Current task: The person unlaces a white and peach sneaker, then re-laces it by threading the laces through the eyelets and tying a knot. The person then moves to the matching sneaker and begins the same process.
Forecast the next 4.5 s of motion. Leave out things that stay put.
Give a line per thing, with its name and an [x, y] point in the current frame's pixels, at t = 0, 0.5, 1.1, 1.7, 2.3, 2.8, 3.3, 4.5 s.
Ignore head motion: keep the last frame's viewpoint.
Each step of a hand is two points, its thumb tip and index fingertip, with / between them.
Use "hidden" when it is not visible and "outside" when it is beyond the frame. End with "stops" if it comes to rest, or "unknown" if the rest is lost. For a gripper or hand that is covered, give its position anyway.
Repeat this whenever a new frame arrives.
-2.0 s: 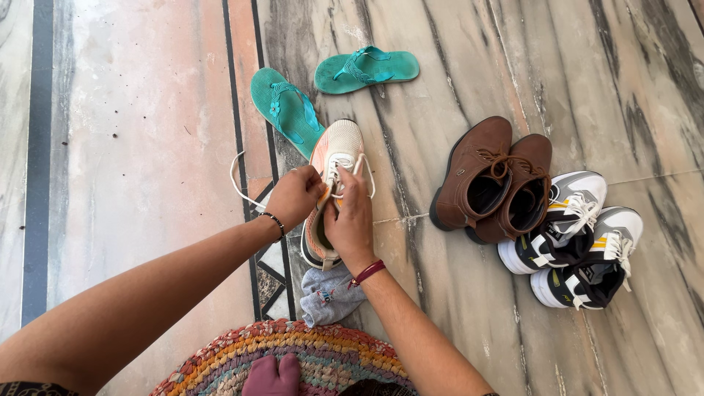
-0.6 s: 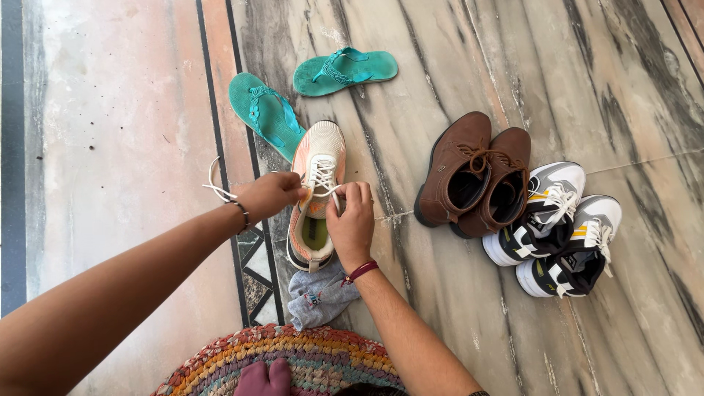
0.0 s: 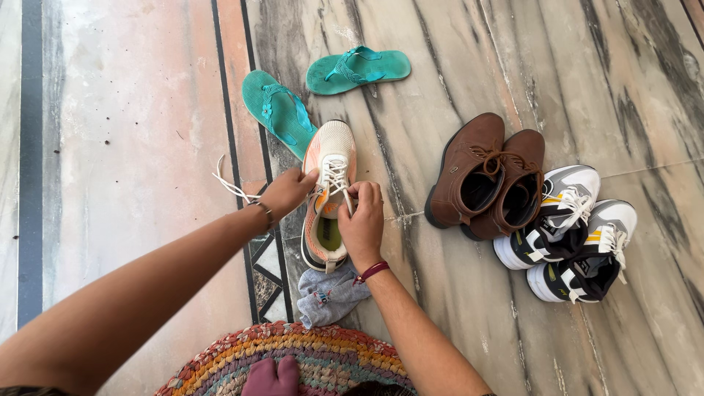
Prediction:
left hand: [317, 175]/[309, 190] [352, 170]/[351, 177] [297, 144]/[297, 138] [324, 173]/[313, 174] [333, 192]/[330, 187] [336, 198]/[334, 193] [337, 195]/[334, 193] [329, 201]/[331, 188]
right hand: [347, 202]/[353, 193] [342, 181]/[344, 157] [354, 178]/[364, 177] [336, 182]/[334, 176] [342, 196]/[353, 184] [347, 198]/[348, 193] [352, 197]/[349, 194] [339, 201]/[338, 193]

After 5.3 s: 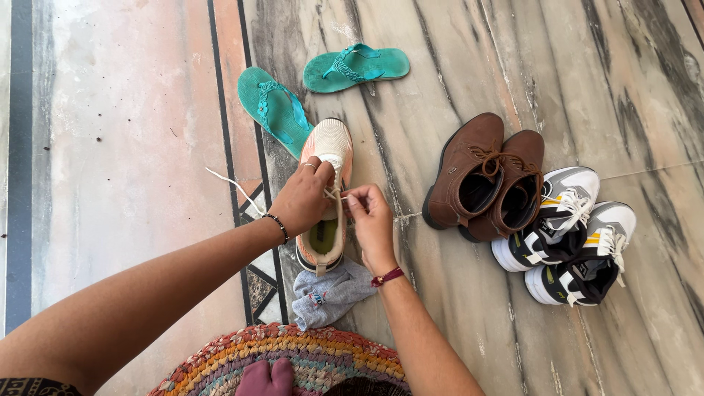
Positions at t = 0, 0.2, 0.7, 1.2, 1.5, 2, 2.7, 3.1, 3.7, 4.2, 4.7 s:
white shoelace: [336, 185] [337, 184] [333, 181] [330, 183] [330, 182] [350, 181] [326, 182] [328, 183] [329, 183] [336, 182] [338, 179]
left hand: [326, 202]/[329, 179] [326, 201]/[327, 180] [327, 200]/[313, 180] [324, 201]/[307, 192] [327, 207]/[307, 197] [291, 200]/[292, 197] [311, 194]/[303, 194] [306, 193]/[297, 196] [314, 188]/[309, 187] [332, 205]/[316, 185] [329, 196]/[318, 192]
right hand: [349, 194]/[348, 195] [367, 189]/[366, 191] [349, 199]/[350, 192] [376, 197]/[387, 194] [350, 208]/[354, 203] [375, 203]/[376, 208] [343, 200]/[349, 204] [377, 186]/[380, 195] [351, 200]/[355, 208] [342, 205]/[354, 191] [348, 205]/[360, 202]

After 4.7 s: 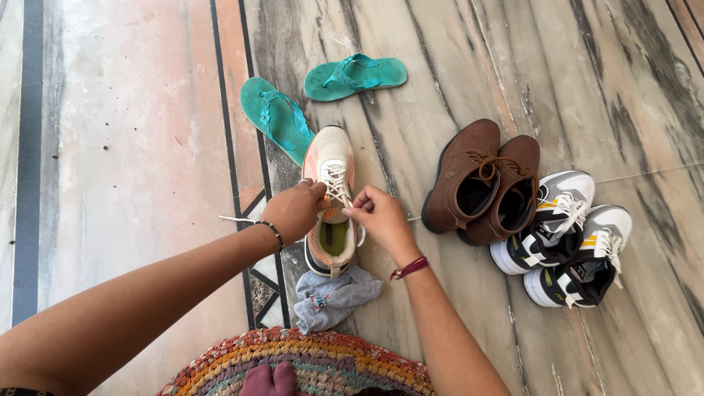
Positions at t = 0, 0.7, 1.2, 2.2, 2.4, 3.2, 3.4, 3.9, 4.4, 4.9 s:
left hand: [326, 202]/[316, 199] [334, 174]/[319, 179] [329, 170]/[308, 169] [335, 186]/[328, 183] [334, 195]/[328, 191] [335, 180]/[332, 177] [328, 179]/[325, 177] [328, 181]/[327, 181] [328, 180]/[328, 180] [325, 182]/[321, 180]
right hand: [345, 212]/[357, 208] [358, 171]/[357, 158] [352, 195]/[365, 185] [328, 200]/[338, 192] [333, 202]/[342, 183] [338, 191]/[338, 189] [341, 196]/[336, 188] [334, 192]/[338, 188] [373, 169]/[367, 171] [363, 185]/[361, 173]

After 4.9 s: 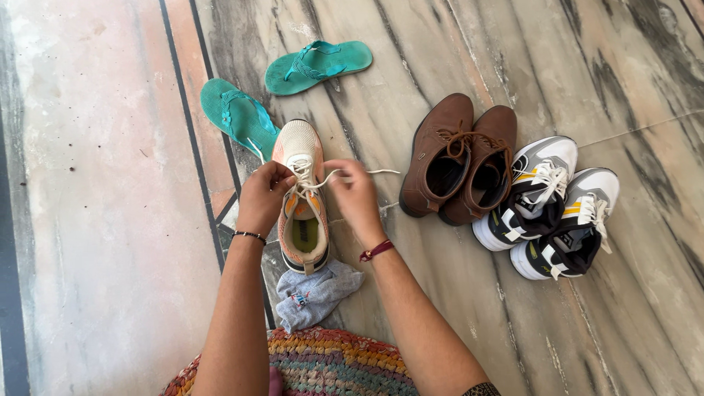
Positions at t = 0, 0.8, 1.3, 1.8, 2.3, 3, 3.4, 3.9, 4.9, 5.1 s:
left hand: [292, 180]/[288, 178] [287, 194]/[279, 193] [292, 189]/[279, 193] [296, 185]/[274, 190] [293, 186]/[272, 187] [289, 181]/[279, 180] [288, 176]/[280, 174] [300, 180]/[291, 174] [299, 189]/[290, 189] [297, 186]/[287, 186]
right hand: [331, 177]/[327, 166] [315, 198]/[319, 196] [318, 181]/[315, 187] [304, 175]/[306, 183] [303, 175]/[297, 179] [301, 175]/[295, 179] [291, 191]/[286, 192] [305, 178]/[297, 184] [305, 180]/[313, 177] [299, 195]/[299, 177]

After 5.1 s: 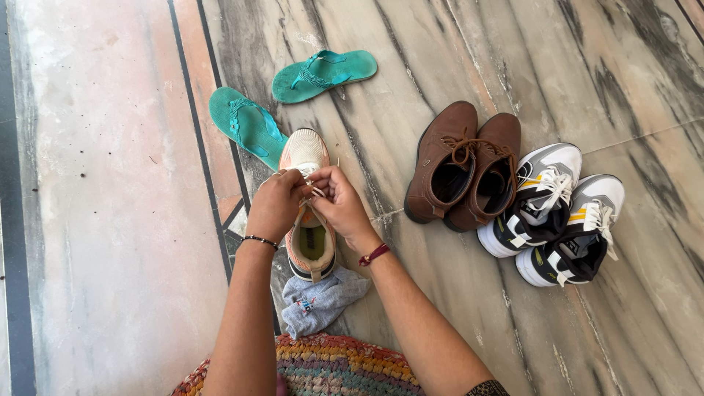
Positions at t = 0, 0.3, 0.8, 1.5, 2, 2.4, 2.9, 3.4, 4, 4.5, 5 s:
white shoelace: [310, 184] [310, 183] [315, 184] [313, 182] [312, 187] [312, 190] [306, 194] [310, 193] [310, 197] [314, 196] [317, 198]
left hand: [308, 187]/[298, 187] [307, 184]/[300, 184] [309, 179]/[306, 188] [305, 174]/[308, 188] [289, 177]/[296, 188] [304, 183]/[298, 193] [273, 183]/[283, 195] [295, 187]/[295, 193] [281, 194]/[284, 198] [283, 190]/[288, 197] [278, 197]/[286, 202]
right hand: [310, 195]/[310, 178] [312, 194]/[311, 191] [313, 193]/[313, 187] [317, 186]/[320, 181] [330, 199]/[332, 194] [328, 195]/[330, 191] [325, 203]/[329, 199] [323, 216]/[325, 208] [337, 208]/[338, 209] [335, 212]/[341, 210] [353, 204]/[354, 210]

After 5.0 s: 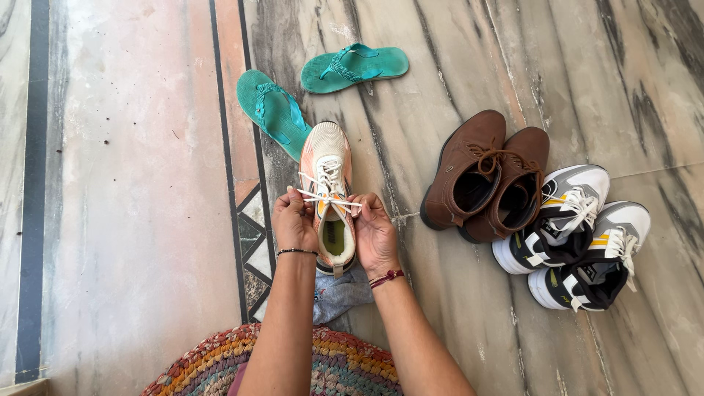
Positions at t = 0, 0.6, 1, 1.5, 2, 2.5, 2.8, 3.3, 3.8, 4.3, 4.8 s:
white shoelace: [329, 192] [325, 192] [323, 193] [328, 194] [332, 187] [331, 190] [332, 190] [334, 184] stops
left hand: [290, 188]/[297, 194] [291, 181]/[299, 188] [282, 187]/[288, 194] [278, 178]/[284, 185] [314, 180]/[308, 177] [319, 184]/[312, 183] [320, 194]/[315, 188] [331, 220]/[334, 168] [326, 202]/[322, 185] [334, 204]/[331, 206] [333, 204]/[333, 197]
right hand: [365, 203]/[366, 208] [360, 198]/[361, 199] [363, 194]/[363, 202] [374, 197]/[371, 199] [342, 196]/[353, 199] [341, 194]/[344, 192] [338, 213]/[348, 192] [344, 221]/[345, 175] [343, 214]/[350, 181] [341, 208]/[349, 179] [335, 198]/[348, 173]

